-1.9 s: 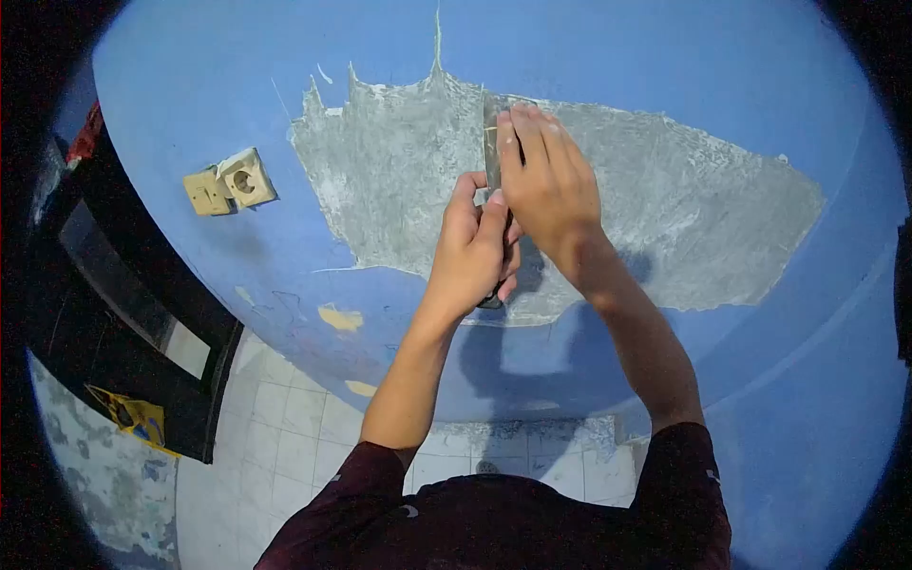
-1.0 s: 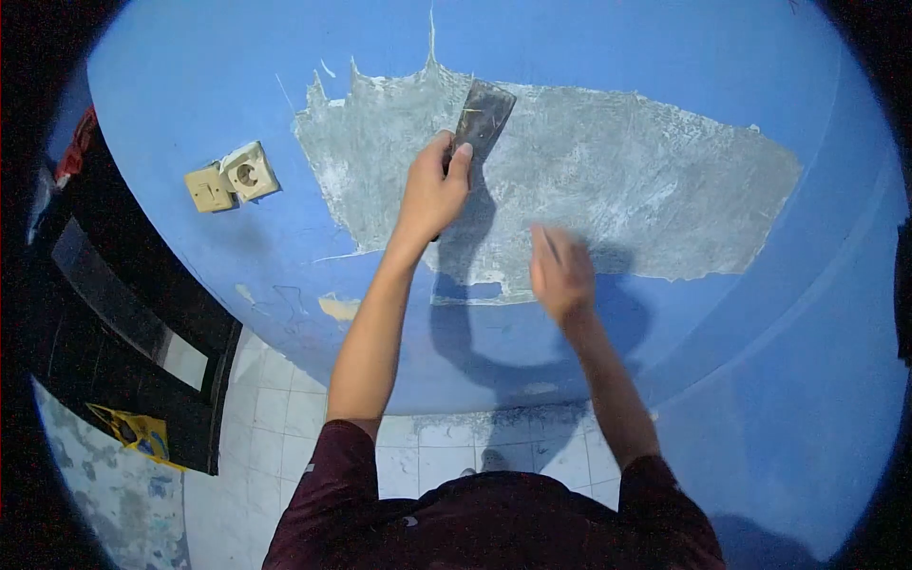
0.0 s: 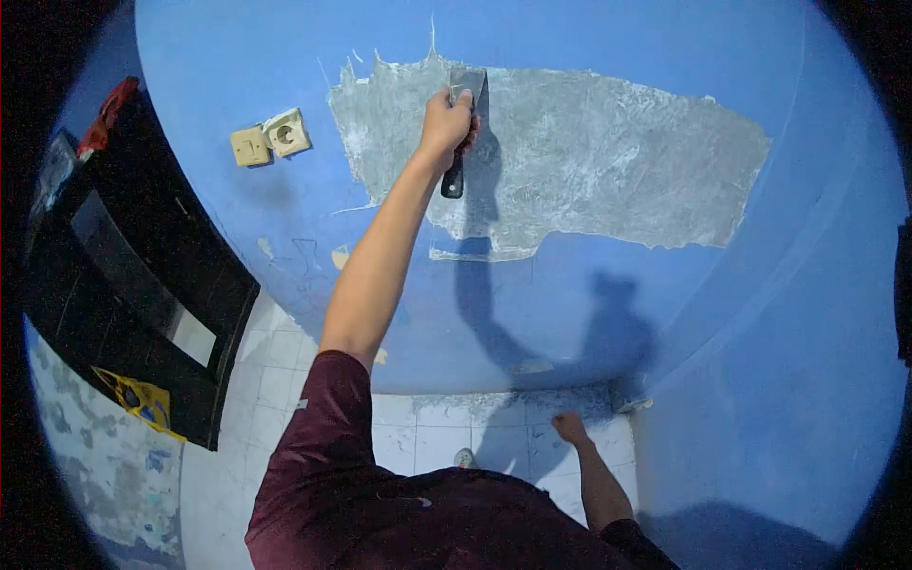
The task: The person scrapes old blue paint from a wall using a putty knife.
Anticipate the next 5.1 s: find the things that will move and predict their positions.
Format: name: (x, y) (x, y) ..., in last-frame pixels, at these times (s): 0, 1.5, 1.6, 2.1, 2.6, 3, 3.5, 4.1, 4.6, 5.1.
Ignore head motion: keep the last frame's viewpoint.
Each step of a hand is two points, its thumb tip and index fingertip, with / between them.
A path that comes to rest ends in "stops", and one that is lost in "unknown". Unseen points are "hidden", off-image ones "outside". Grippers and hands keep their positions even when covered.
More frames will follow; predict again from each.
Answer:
metal putty knife with black handle: (460, 128) (422, 79) (413, 78) (459, 91) (494, 128) (477, 343) (487, 340) (510, 290) (522, 279) (519, 279)
left hand: (472, 92)/(469, 99) (460, 70)/(449, 63) (458, 69)/(449, 60) (495, 86)/(497, 75) (526, 140)/(525, 120) (487, 356)/(505, 338) (487, 318)/(496, 324) (499, 267)/(510, 275) (502, 263)/(520, 261) (509, 264)/(522, 264)
right hand: (549, 420)/(554, 423) (547, 483)/(546, 481) (548, 474)/(548, 475) (541, 493)/(542, 492) (536, 509)/(541, 507) (536, 444)/(541, 442) (488, 308)/(484, 310) (499, 258)/(511, 270) (499, 253)/(509, 260) (500, 250)/(510, 258)

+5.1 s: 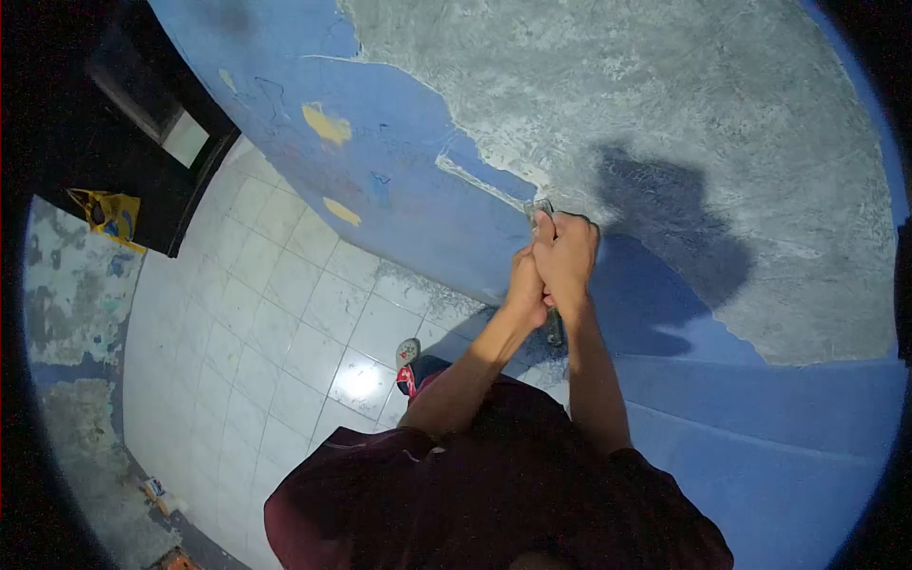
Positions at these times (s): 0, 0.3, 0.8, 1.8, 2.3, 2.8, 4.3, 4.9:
metal putty knife with black handle: (546, 271) (538, 271) (553, 267) (537, 262) (531, 275) (517, 269) (524, 273) (506, 265)
left hand: (544, 238)/(562, 248) (536, 234)/(553, 251) (536, 226)/(560, 235) (509, 221)/(532, 260) (524, 230)/(543, 259) (514, 224)/(532, 252) (516, 229)/(533, 259) (505, 221)/(525, 245)
right hand: (543, 216)/(550, 233) (539, 216)/(542, 236) (543, 217)/(548, 227) (594, 284)/(592, 288) (543, 238)/(546, 232) (521, 209)/(520, 225) (536, 251)/(531, 256) (519, 211)/(516, 231)

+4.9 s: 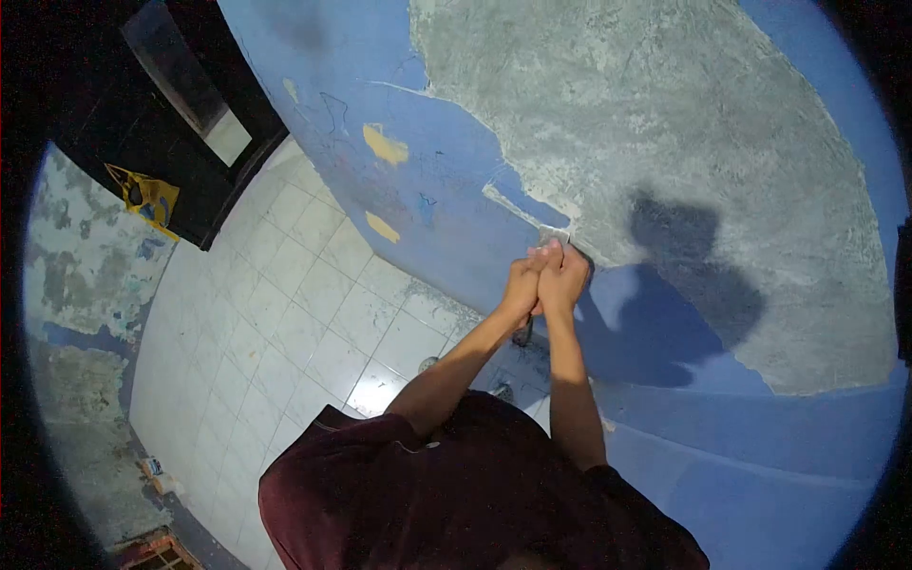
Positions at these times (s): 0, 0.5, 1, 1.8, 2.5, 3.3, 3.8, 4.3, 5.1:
metal putty knife with black handle: (539, 286) (539, 282) (566, 282) (560, 294) (558, 290) (554, 315) (505, 392) (602, 300) (609, 273)
left hand: (540, 247)/(556, 270) (543, 247)/(555, 270) (545, 245)/(569, 265) (559, 256)/(573, 277) (554, 252)/(573, 266) (460, 348)/(465, 348) (413, 417)/(436, 434) (378, 407)/(414, 423) (377, 406)/(407, 430)
right hand: (553, 239)/(550, 256) (554, 240)/(551, 258) (589, 254)/(589, 260) (565, 244)/(568, 262) (565, 240)/(565, 254) (573, 279)/(566, 281) (509, 368)/(503, 365) (592, 286)/(595, 293) (595, 261)/(603, 263)

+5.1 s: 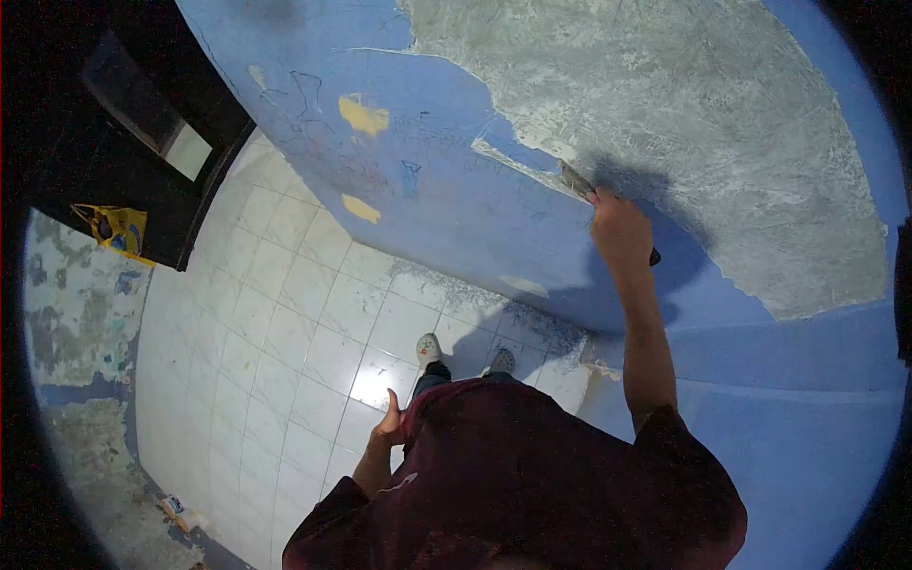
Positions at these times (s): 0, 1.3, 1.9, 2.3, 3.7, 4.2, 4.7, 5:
metal putty knife with black handle: (610, 211) (602, 240) (570, 250) (583, 234) (570, 230) (575, 230) (589, 222) (594, 227)
left hand: (387, 390)/(421, 408) (397, 354)/(415, 369) (558, 224)/(579, 239) (577, 208)/(593, 209) (567, 193)/(583, 198) (571, 191)/(590, 201) (574, 193)/(597, 186) (571, 189)/(592, 203)
right hand: (595, 201)/(602, 202) (596, 229)/(600, 237) (580, 237)/(580, 237) (582, 195)/(578, 193) (566, 179)/(572, 190) (571, 177)/(575, 187) (567, 178)/(575, 182) (604, 221)/(615, 218)

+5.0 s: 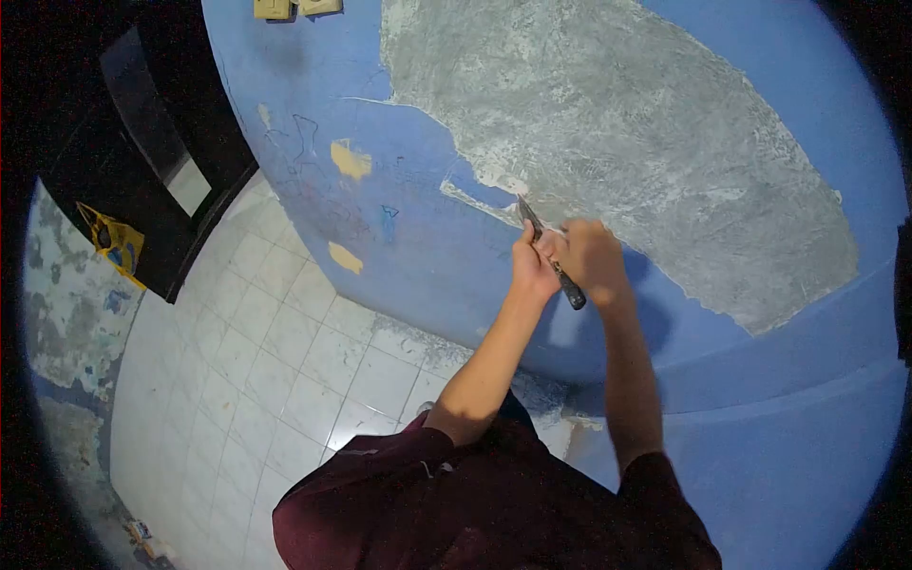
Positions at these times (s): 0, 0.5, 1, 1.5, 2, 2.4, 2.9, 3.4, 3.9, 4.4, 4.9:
metal putty knife with black handle: (546, 249) (557, 237) (564, 235) (542, 230) (552, 234) (555, 245) (523, 279) (529, 259) (526, 260) (518, 257) (520, 256)
left hand: (525, 220)/(543, 230) (528, 281)/(540, 294) (381, 467)/(380, 470) (395, 443)/(393, 447) (392, 429)/(387, 429) (411, 414)/(401, 409) (519, 256)/(530, 267) (518, 231)/(534, 245) (516, 235)/(534, 240) (511, 230)/(530, 239) (519, 231)/(536, 236)
right hand: (552, 240)/(563, 238) (575, 261)/(583, 254) (581, 258)/(587, 245) (559, 245)/(560, 231) (570, 252)/(572, 242) (571, 268)/(575, 258) (541, 309)/(539, 300) (528, 223)/(527, 232) (514, 214)/(524, 231) stops

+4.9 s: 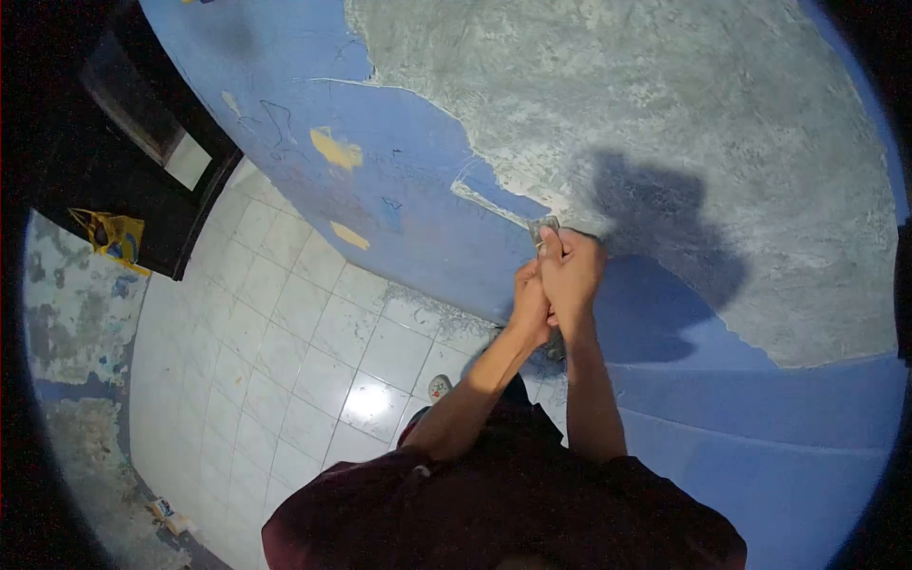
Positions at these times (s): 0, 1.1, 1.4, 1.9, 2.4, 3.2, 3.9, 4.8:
metal putty knife with black handle: (550, 286) (563, 296) (570, 298) (562, 290) (563, 283) (575, 286) (590, 286) (551, 305)
left hand: (551, 253)/(572, 260) (537, 258)/(556, 296) (553, 260)/(573, 287) (556, 251)/(578, 264) (554, 243)/(573, 250) (578, 269)/(594, 281) (577, 263)/(612, 267) (548, 289)/(565, 316)
right hand: (547, 232)/(553, 254) (609, 318)/(609, 322) (591, 298)/(589, 294) (551, 230)/(561, 245) (553, 228)/(560, 243) (555, 226)/(567, 237) (562, 227)/(566, 225) (557, 252)/(571, 272)

